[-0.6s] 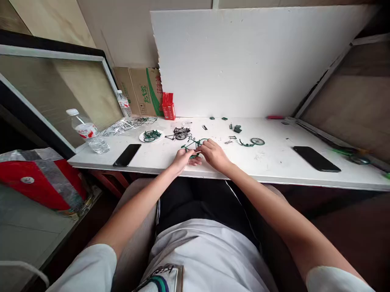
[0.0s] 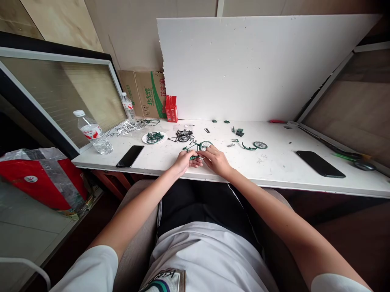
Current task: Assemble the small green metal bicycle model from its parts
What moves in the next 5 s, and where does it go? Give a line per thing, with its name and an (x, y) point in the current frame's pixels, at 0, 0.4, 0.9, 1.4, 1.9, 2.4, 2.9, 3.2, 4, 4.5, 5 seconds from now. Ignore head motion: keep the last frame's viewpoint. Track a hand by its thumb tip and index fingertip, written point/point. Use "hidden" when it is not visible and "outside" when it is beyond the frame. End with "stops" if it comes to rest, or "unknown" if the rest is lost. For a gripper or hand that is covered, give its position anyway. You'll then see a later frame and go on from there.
green model bicycle frame with one wheel: (197, 148) (196, 148) (197, 145) (195, 145) (187, 147) stops
small thin screwdriver: hidden hidden hidden (213, 148) (201, 151) (199, 155) (198, 156) stops
right hand: (203, 155)/(197, 154) (202, 152)/(198, 152) (214, 143)/(207, 134) (215, 146)/(214, 148) (204, 152)/(204, 152) (202, 156)/(201, 156) (200, 157)/(200, 157) (201, 156)/(200, 156) (200, 158)/(199, 157) (200, 160)/(199, 158) (201, 160)/(199, 161)

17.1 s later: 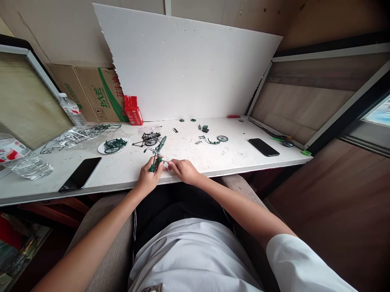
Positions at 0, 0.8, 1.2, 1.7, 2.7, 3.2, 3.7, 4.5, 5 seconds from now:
green model bicycle frame with one wheel: (157, 155) (148, 150) (147, 150) (153, 150) (159, 151) (159, 151) (159, 151) (154, 149) (152, 150)
small thin screwdriver: (168, 162) (164, 168) (175, 158) (189, 146) (182, 149) (176, 151) (208, 134) (229, 131) (222, 134)
left hand: (163, 164)/(163, 157) (158, 156)/(157, 156) (155, 155)/(156, 155) (158, 159)/(160, 153) (164, 163)/(163, 154) (165, 164)/(163, 154) (165, 163)/(162, 153) (160, 159)/(159, 149) (150, 166)/(157, 149)
right hand: (168, 163)/(168, 170) (165, 171)/(170, 172) (171, 162)/(171, 165) (186, 142)/(189, 152) (176, 160)/(180, 156) (179, 161)/(177, 157) (205, 144)/(205, 139) (223, 139)/(224, 135) (219, 142)/(220, 140)

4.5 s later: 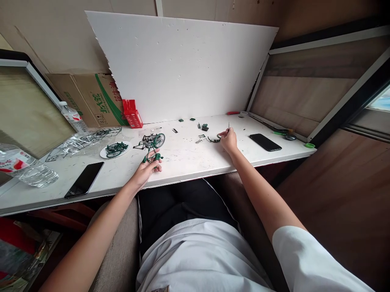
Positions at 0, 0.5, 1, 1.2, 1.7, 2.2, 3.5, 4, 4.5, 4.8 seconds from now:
green model bicycle frame with one wheel: (154, 151) (152, 153) (163, 153) (162, 153) (165, 154) (165, 153) (167, 165) (165, 172) stops
left hand: (160, 161)/(160, 151) (151, 168)/(157, 151) (157, 157)/(158, 152) (157, 158)/(152, 149) (158, 159)/(156, 152) (159, 159)/(156, 154) (162, 161)/(167, 160) (164, 165)/(168, 167) stops

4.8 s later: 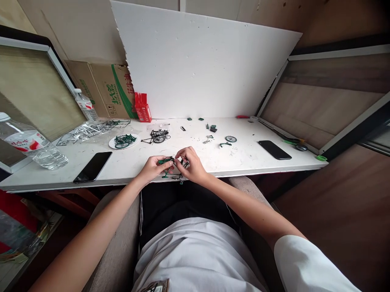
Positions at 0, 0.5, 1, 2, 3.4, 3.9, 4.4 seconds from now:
right hand: (177, 161)/(183, 163) (199, 139)/(194, 145) (229, 140)/(229, 141) (225, 142)/(226, 141) (224, 143)/(222, 143) (223, 142)/(223, 141) (208, 131)/(207, 131)

